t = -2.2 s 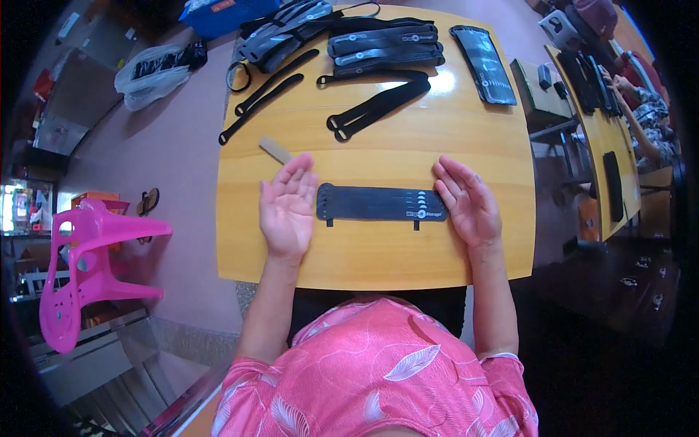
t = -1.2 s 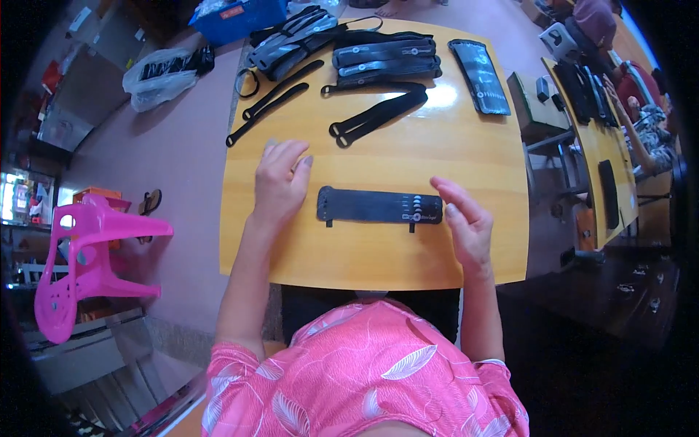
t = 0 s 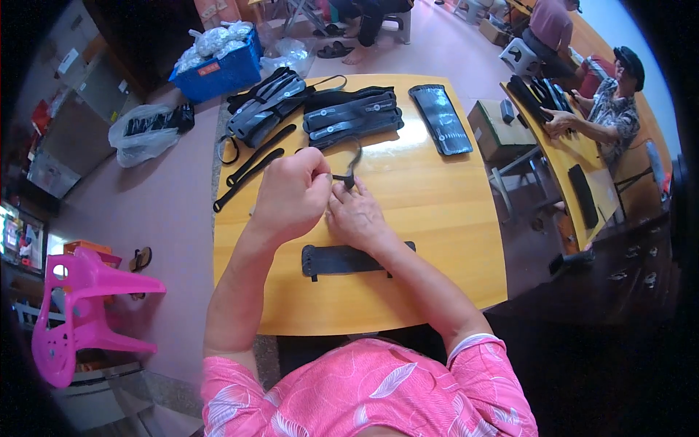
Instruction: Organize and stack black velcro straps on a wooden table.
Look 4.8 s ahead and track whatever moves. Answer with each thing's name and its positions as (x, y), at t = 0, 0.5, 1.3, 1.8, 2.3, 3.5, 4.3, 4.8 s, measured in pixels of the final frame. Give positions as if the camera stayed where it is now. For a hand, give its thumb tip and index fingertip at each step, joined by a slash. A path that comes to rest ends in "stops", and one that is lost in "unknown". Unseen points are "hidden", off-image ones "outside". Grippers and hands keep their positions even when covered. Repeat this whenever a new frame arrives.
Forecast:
black velcro strap with logo: (352, 169) (315, 177) (331, 260) (354, 293) (354, 317) (358, 271) stops
black velcro strap with loop: (342, 184) (328, 195) (318, 183) hidden hidden hidden hidden hidden
pile of gray-black straps: (353, 120) (362, 174) (342, 158) (345, 133) stops
left hand: (321, 177)/(321, 180) (243, 166)/(246, 163) (317, 303)/(317, 298) (300, 312)/(302, 305) (298, 332)/(298, 322) (303, 281)/(301, 276) stops
right hand: (330, 213)/(331, 195) (330, 214)/(335, 201) (328, 199)/(314, 160) (307, 196)/(294, 176) (412, 322)/(405, 313) (417, 266)/(414, 266) stops

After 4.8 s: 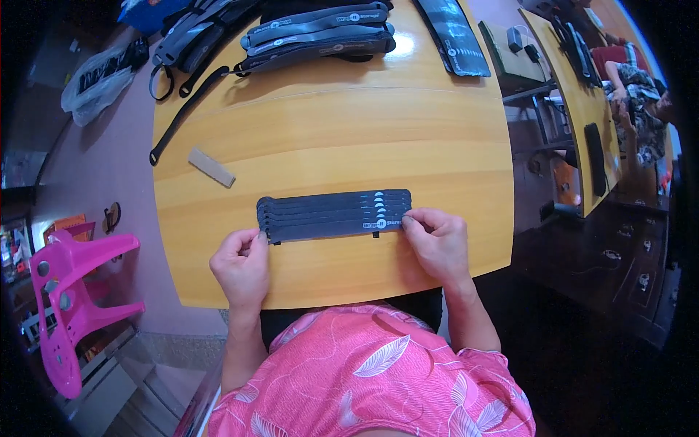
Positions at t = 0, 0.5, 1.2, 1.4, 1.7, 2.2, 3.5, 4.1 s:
left hand: (260, 234)/(259, 232) (261, 234)/(259, 232) (261, 234)/(260, 232) (261, 234)/(260, 231) (263, 235)/(262, 233) (265, 233)/(263, 231) (260, 230)/(258, 230) (258, 232)/(253, 188)

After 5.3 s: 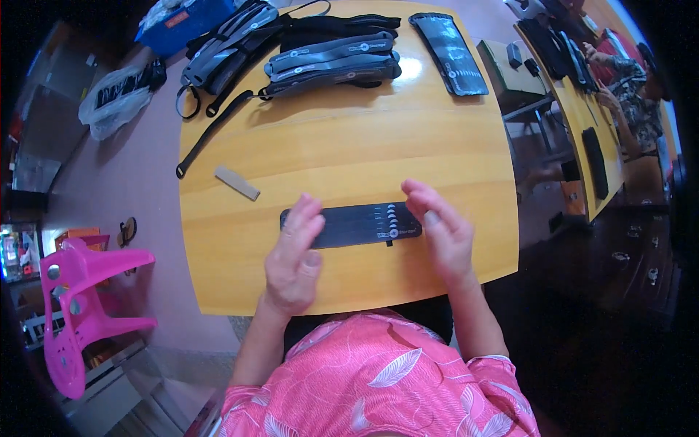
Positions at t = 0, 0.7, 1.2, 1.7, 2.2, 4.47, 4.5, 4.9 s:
black velcro strap with logo: hidden hidden hidden hidden hidden (558, 241) (559, 246) (545, 254)
black velcro strap with loop: hidden hidden hidden hidden hidden (431, 254) (431, 259) (441, 297)
left hand: (322, 255)/(322, 220) (274, 223)/(287, 207) (260, 109)/(259, 94) (273, 105)/(276, 99) (279, 99)/(277, 100) (346, 318)/(353, 328) (340, 319)/(346, 330) (357, 374)/(365, 375)
right hand: (425, 217)/(413, 194) (425, 201)/(417, 179) (320, 100)/(306, 88) (289, 95)/(287, 63) (290, 88)/(288, 63) (592, 183)/(586, 201) (595, 189)/(588, 207) (584, 187)/(575, 208)

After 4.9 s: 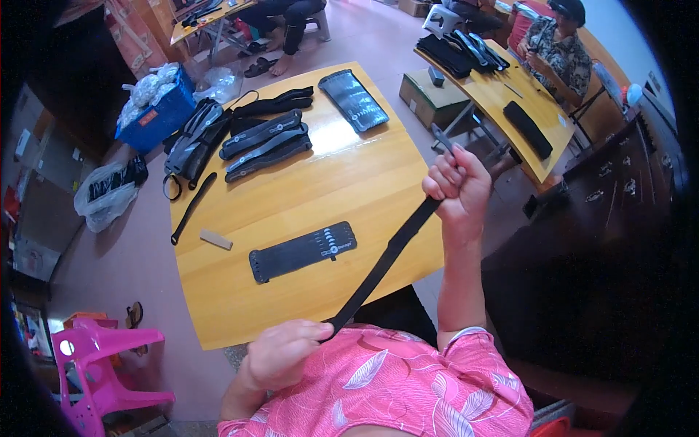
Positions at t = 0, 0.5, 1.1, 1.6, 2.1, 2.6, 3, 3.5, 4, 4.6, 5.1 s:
black velcro strap with logo: (428, 208) (408, 173) (406, 241) (419, 390) (504, 342) (436, 262) (375, 251) (310, 297) (314, 276) (311, 270) (312, 268)
black velcro strap with loop: (371, 279) (372, 225) (361, 286) (347, 315) (280, 179) stops
left hand: (313, 351)/(316, 346) (337, 311)/(335, 293) (331, 257)/(351, 255) (361, 281)/(369, 287) (240, 162)/(243, 161) (238, 190)/(238, 187) (282, 240)/(285, 234) (265, 306)/(268, 305) (266, 293)/(267, 287) (262, 288)/(259, 285) (264, 285)/(263, 284)
right hand: (461, 146)/(461, 166) (447, 138)/(436, 143) (447, 199)/(420, 226) (438, 387)/(423, 366) (509, 330)/(484, 332) (482, 244)/(468, 251) (370, 254)/(371, 256) (357, 290)/(356, 283) (369, 256)/(365, 256) (362, 250)/(363, 248) (363, 246)/(364, 247)

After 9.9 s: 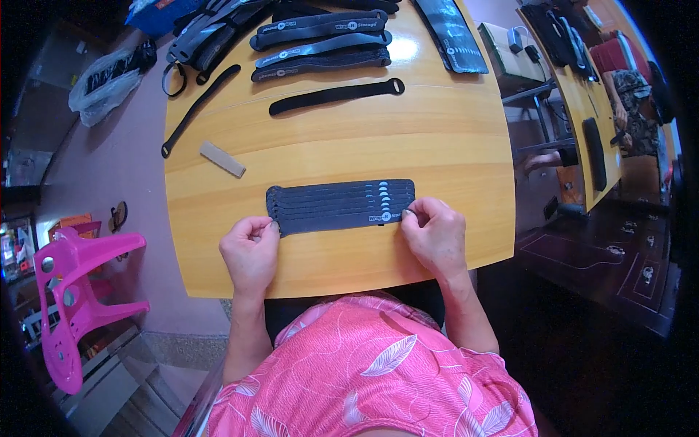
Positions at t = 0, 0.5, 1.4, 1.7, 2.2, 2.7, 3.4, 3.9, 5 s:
black velcro strap with logo: (341, 222) (341, 226) (333, 247) stops
small tan wooden block: (222, 158) (222, 158) (222, 158) (222, 158) (222, 158) (240, 189) (262, 218) (259, 210) hidden
left hand: (271, 225)/(270, 223) (270, 221)/(268, 220) (278, 219)/(265, 179) (324, 216)/(303, 162) (284, 204)/(274, 164) (244, 193)/(232, 165) (263, 244)/(261, 209) (270, 234)/(271, 220) (278, 233)/(276, 219)
right hand: (411, 214)/(413, 216) (411, 210)/(412, 211) (343, 195)/(342, 169) (313, 201)/(314, 159) (423, 158)/(415, 137) (467, 165)/(442, 144) (475, 169)/(456, 151) (472, 159)/(456, 153) (454, 163)/(442, 159)

